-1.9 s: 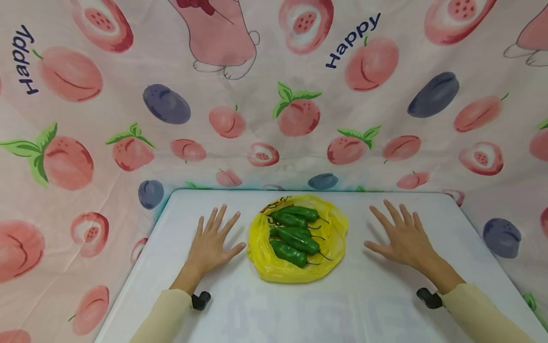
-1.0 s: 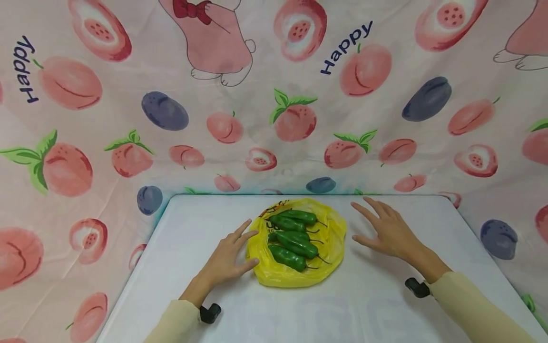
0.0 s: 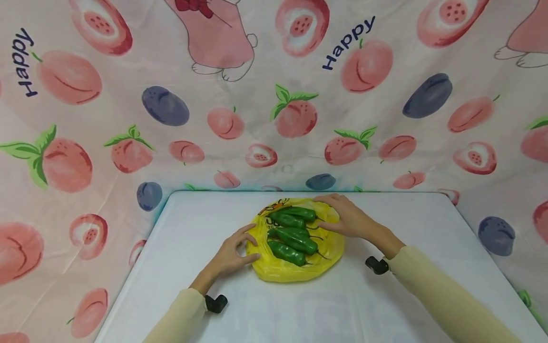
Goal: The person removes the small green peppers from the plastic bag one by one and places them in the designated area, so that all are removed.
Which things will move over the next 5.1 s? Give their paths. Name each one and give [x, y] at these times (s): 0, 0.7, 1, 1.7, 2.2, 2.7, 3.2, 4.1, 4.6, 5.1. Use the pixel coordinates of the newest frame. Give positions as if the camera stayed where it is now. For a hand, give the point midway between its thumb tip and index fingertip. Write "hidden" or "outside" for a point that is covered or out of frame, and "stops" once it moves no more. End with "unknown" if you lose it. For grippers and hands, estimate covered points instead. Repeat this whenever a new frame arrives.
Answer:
small green pepper: [301, 212] [301, 212] [301, 212] [296, 213] [296, 213] [297, 214] [298, 212] [302, 210] [313, 208] [327, 208]
right hand: [317, 213] [296, 210] stops

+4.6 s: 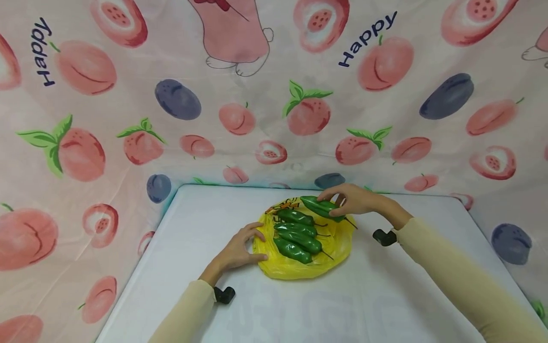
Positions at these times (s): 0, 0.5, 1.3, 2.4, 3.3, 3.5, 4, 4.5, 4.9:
small green pepper: [322, 208] [336, 208] [357, 206] [372, 219] [370, 224] stops
right hand: [324, 209] [339, 208] [359, 208] [373, 218] stops

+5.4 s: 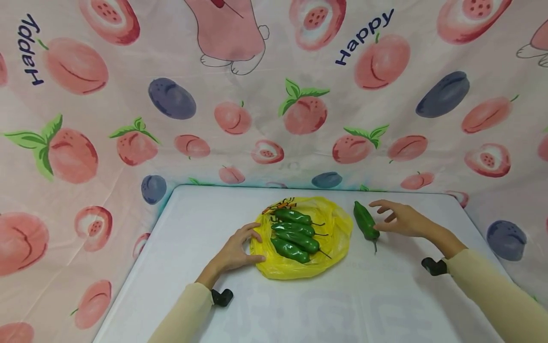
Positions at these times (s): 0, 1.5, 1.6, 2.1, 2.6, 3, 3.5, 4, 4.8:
right hand: [371, 217] [353, 197] [351, 196] [337, 193] [318, 194] [305, 200] [297, 206] [291, 211] [287, 215]

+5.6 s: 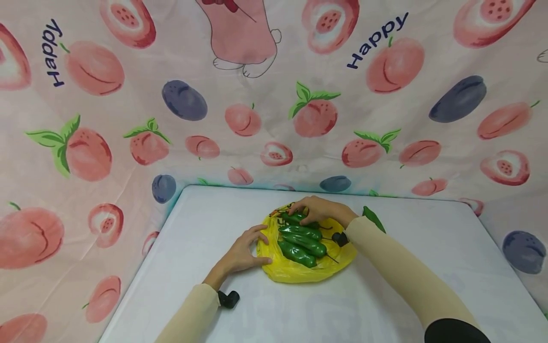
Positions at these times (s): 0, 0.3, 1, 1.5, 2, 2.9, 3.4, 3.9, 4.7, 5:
small green pepper: [299, 220] [299, 220] [304, 219] [301, 207] [303, 203] [324, 204] [346, 209] [368, 213] [393, 218] [396, 221]
right hand: [295, 219] [296, 219] [301, 218] [300, 205] [303, 199] [323, 201] [345, 205] [367, 209] [393, 212] [394, 216]

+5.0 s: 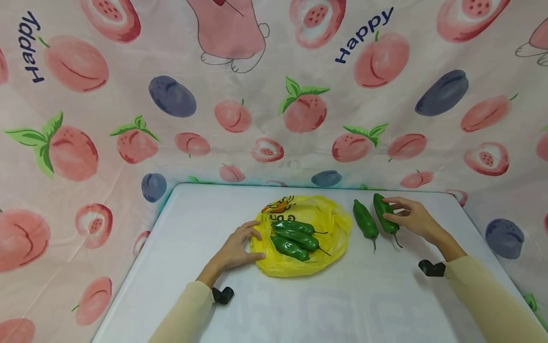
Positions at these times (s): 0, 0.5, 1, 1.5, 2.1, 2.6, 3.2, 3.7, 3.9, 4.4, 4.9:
right hand: [384, 208] [378, 211] [375, 212] [374, 212] [375, 211] [375, 212] [381, 211] [385, 202] [386, 198] [384, 195] [370, 192]

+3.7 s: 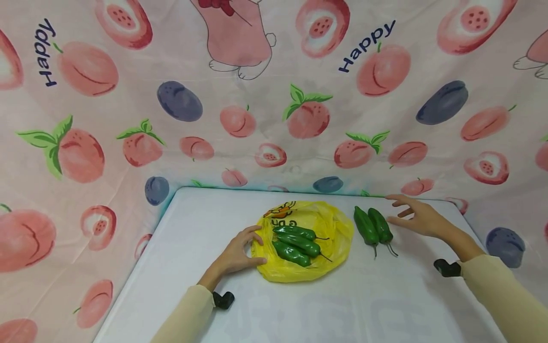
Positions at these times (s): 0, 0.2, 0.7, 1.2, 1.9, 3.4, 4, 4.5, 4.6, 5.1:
right hand: [387, 209] [388, 205] [386, 202] [371, 199] [344, 200] [296, 220] [293, 230] stops

